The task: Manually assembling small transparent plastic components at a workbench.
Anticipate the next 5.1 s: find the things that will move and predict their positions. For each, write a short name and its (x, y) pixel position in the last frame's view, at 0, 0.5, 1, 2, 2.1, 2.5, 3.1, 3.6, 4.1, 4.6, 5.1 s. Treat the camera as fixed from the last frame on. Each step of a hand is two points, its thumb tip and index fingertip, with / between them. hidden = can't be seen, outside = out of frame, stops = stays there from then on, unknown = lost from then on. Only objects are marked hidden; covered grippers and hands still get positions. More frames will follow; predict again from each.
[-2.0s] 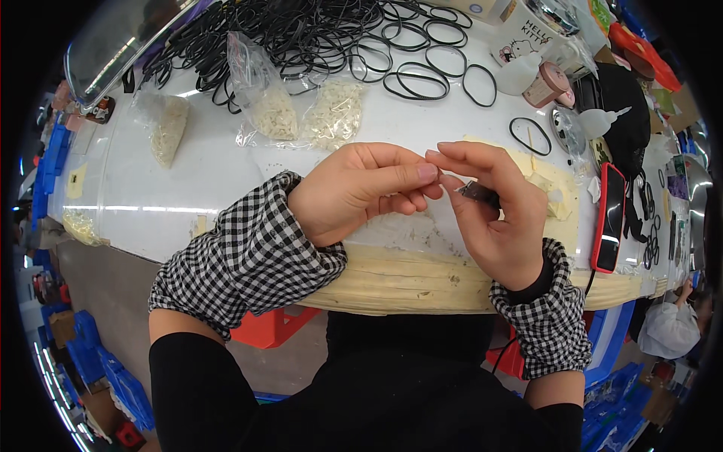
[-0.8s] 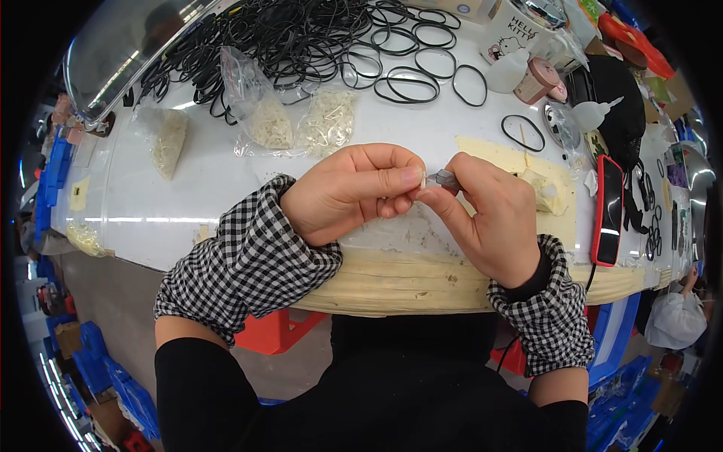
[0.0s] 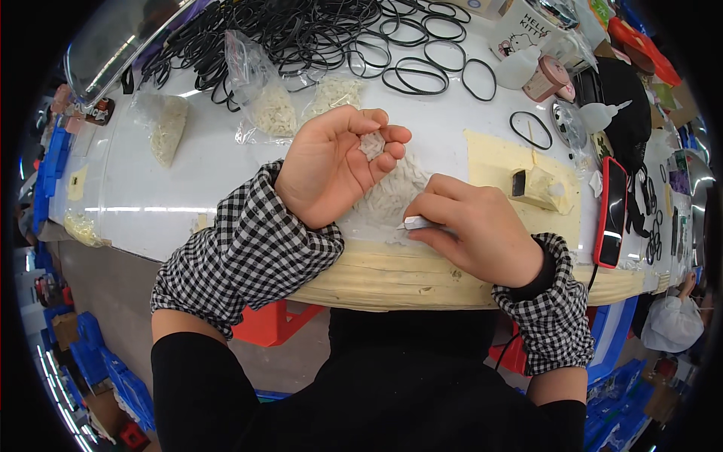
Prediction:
metal tweezers: (418, 223) (458, 178) (486, 185) (454, 170) (456, 170) (453, 177) (424, 203) (432, 185) (492, 161) (493, 169) (454, 175)
small translucent plastic piece: hidden hidden hidden hidden hidden hidden hidden hidden (442, 164) (433, 162) (433, 178)
left hand: (369, 117)/(383, 122) (418, 159)/(425, 172) (423, 161)/(436, 178) unknown
right hand: (419, 234)/(426, 216) (444, 178)/(449, 169) (452, 181)/(447, 162) (426, 182)/(463, 180) (427, 182)/(464, 182) (428, 186)/(467, 193) (424, 210)/(434, 201) (435, 197)/(435, 178) (452, 163)/(441, 154) (442, 176)/(444, 160) (424, 195)/(463, 188)

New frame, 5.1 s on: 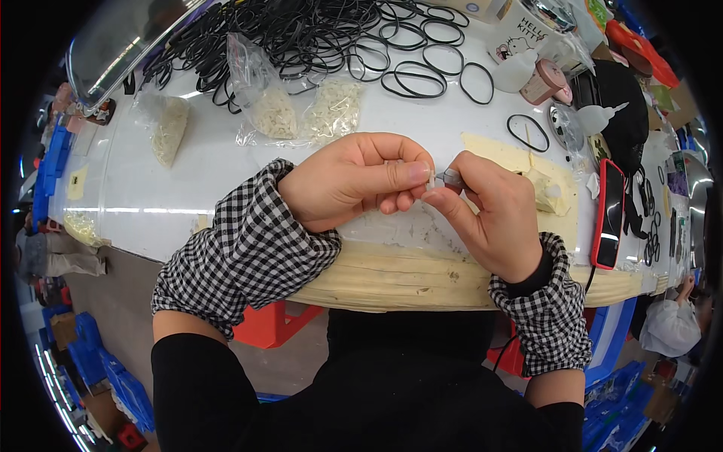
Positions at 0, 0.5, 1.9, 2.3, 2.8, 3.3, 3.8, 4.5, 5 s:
metal tweezers: (452, 177) (449, 186) (436, 182) (468, 184) (459, 199) (453, 170) (451, 173) (450, 179) (449, 179)
left hand: (421, 163)/(427, 178) (421, 167)/(426, 182) (397, 128)/(408, 140) (421, 167)/(428, 185) (420, 160)/(435, 176) (412, 151)/(422, 161) (413, 157)/(422, 166) stops
right hand: (423, 196)/(461, 191) (421, 201)/(459, 200) (431, 193)/(439, 175) (450, 188)/(442, 165) (450, 190)/(431, 145) (418, 188)/(458, 177) (421, 186)/(462, 189) stops

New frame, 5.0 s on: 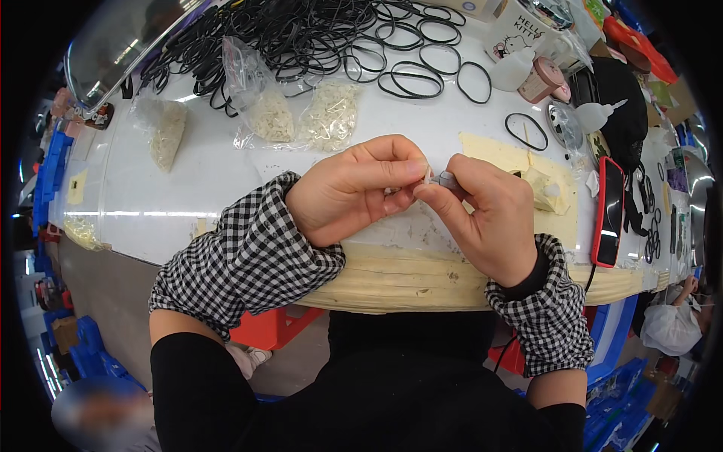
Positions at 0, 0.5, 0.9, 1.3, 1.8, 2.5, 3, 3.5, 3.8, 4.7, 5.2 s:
metal tweezers: (447, 180) (432, 170) (424, 177) (421, 178) (461, 163) (444, 178) (460, 161) (424, 184) (451, 164) (443, 172) (443, 176)
handful of small translucent plastic pieces: hidden (359, 143) (354, 144) (356, 144) hidden hidden (383, 170) (367, 153) (378, 160) (390, 188) (391, 187)
small translucent plastic piece: hidden hidden hidden hidden (428, 159) (422, 178) (408, 157) hidden hidden hidden hidden
left hand: (410, 157)/(414, 169) (354, 113)/(372, 117) (369, 113)/(379, 117) (371, 112)/(383, 116) (411, 148)/(419, 162) (413, 163)/(420, 179) (394, 141)/(404, 155) (384, 127)/(394, 130) (411, 156)/(418, 164) stops
right hand: (419, 192)/(457, 194) (425, 182)/(439, 176) (424, 187)/(437, 176) (424, 186)/(436, 175) (431, 164)/(444, 158) (415, 194)/(454, 192) (427, 181)/(463, 186) (426, 192)/(438, 181) (435, 173)/(448, 168) (418, 182)/(454, 180) (423, 183)/(455, 186)

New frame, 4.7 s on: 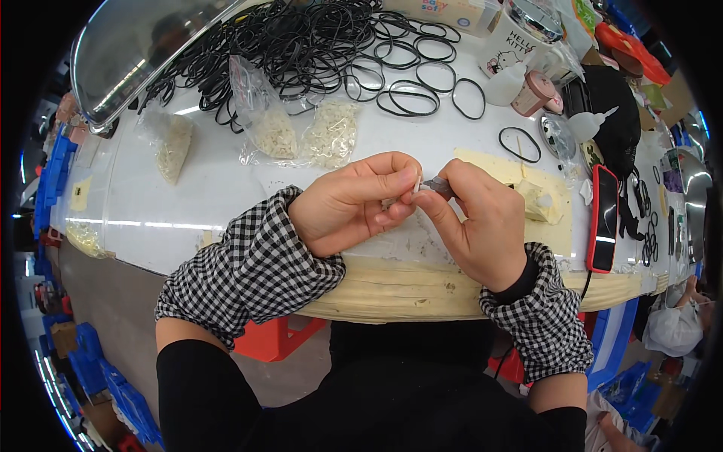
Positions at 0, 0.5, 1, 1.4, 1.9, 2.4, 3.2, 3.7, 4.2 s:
metal tweezers: (438, 186) (438, 191) (441, 175) (444, 181) (449, 194) (463, 194) (439, 187) stops
handful of small translucent plastic pieces: (387, 203) (388, 203) (364, 172) hidden hidden hidden (386, 204) hidden hidden
left hand: (406, 169)/(415, 183) (404, 168)/(412, 183) (379, 142)/(391, 143) (403, 164)/(415, 174) (407, 166)/(413, 185) (409, 171)/(416, 188) (407, 169)/(419, 187) (410, 176)/(417, 193) (413, 174)/(417, 195)
right hand: (414, 197)/(449, 195) (419, 198)/(450, 200) (444, 184)/(454, 175) (437, 192)/(445, 176) (437, 195)/(437, 178) (433, 192)/(435, 175) (412, 203)/(449, 197) (414, 203)/(450, 205) (415, 203)/(450, 205)

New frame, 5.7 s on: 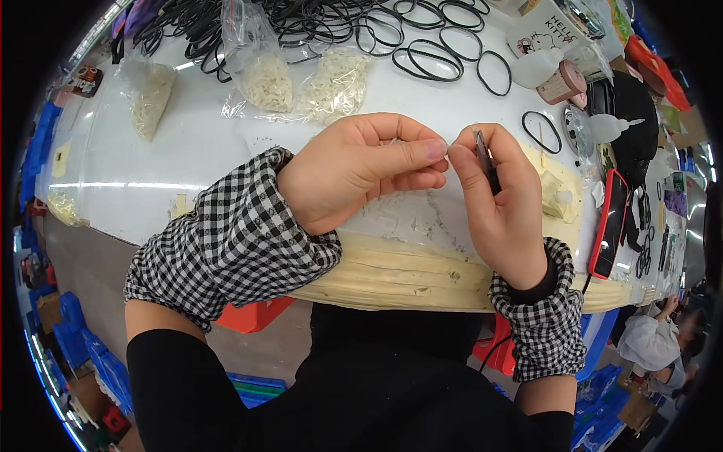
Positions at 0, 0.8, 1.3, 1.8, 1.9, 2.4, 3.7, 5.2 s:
metal tweezers: (486, 160) (463, 167) (469, 164) (475, 161) (445, 179) (474, 161) (491, 164) (463, 163)
handful of small translucent plastic pieces: hidden hidden hidden (380, 128) (379, 129) hidden (392, 135) hidden
small translucent plastic piece: (447, 155) (440, 167) (442, 170) (420, 112) (413, 115) (412, 113) (453, 148) (440, 153)
left hand: (430, 139)/(442, 149) (436, 149)/(439, 167) (438, 150)/(437, 171) (408, 100)/(418, 116) (402, 98)/(411, 113) (403, 97)/(409, 111) (435, 138)/(447, 143) (430, 129)/(431, 152)
right hand: (453, 156)/(463, 155) (433, 182)/(473, 188) unknown

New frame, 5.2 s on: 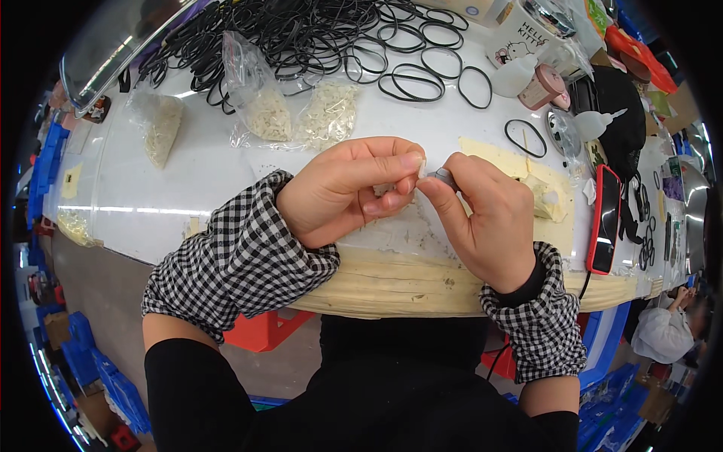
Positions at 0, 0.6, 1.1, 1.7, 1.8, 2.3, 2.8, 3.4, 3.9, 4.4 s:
metal tweezers: (444, 176) (429, 193) (425, 192) (452, 171) (467, 171) (463, 177) (475, 188) (464, 170) (440, 179) (443, 181)
handful of small translucent plastic pieces: hidden (367, 152) (367, 149) (372, 167) (374, 171) (381, 189) hidden hidden hidden hidden
left hand: (409, 149)/(412, 170) (378, 127)/(392, 126) (381, 127)/(392, 123) (400, 139)/(409, 147) (410, 154)/(416, 164) (411, 159)/(416, 177) (416, 165)/(427, 179) (408, 155)/(420, 171) (411, 164)/(420, 181) (412, 163)/(417, 182)
right hand: (423, 185)/(456, 187) (426, 200)/(433, 189) (426, 196)/(431, 185) (437, 177)/(453, 172) (438, 173)/(453, 172) (431, 177)/(443, 176) (437, 179)/(434, 158) (425, 186)/(442, 161) (421, 189)/(455, 192) (421, 192)/(455, 195)

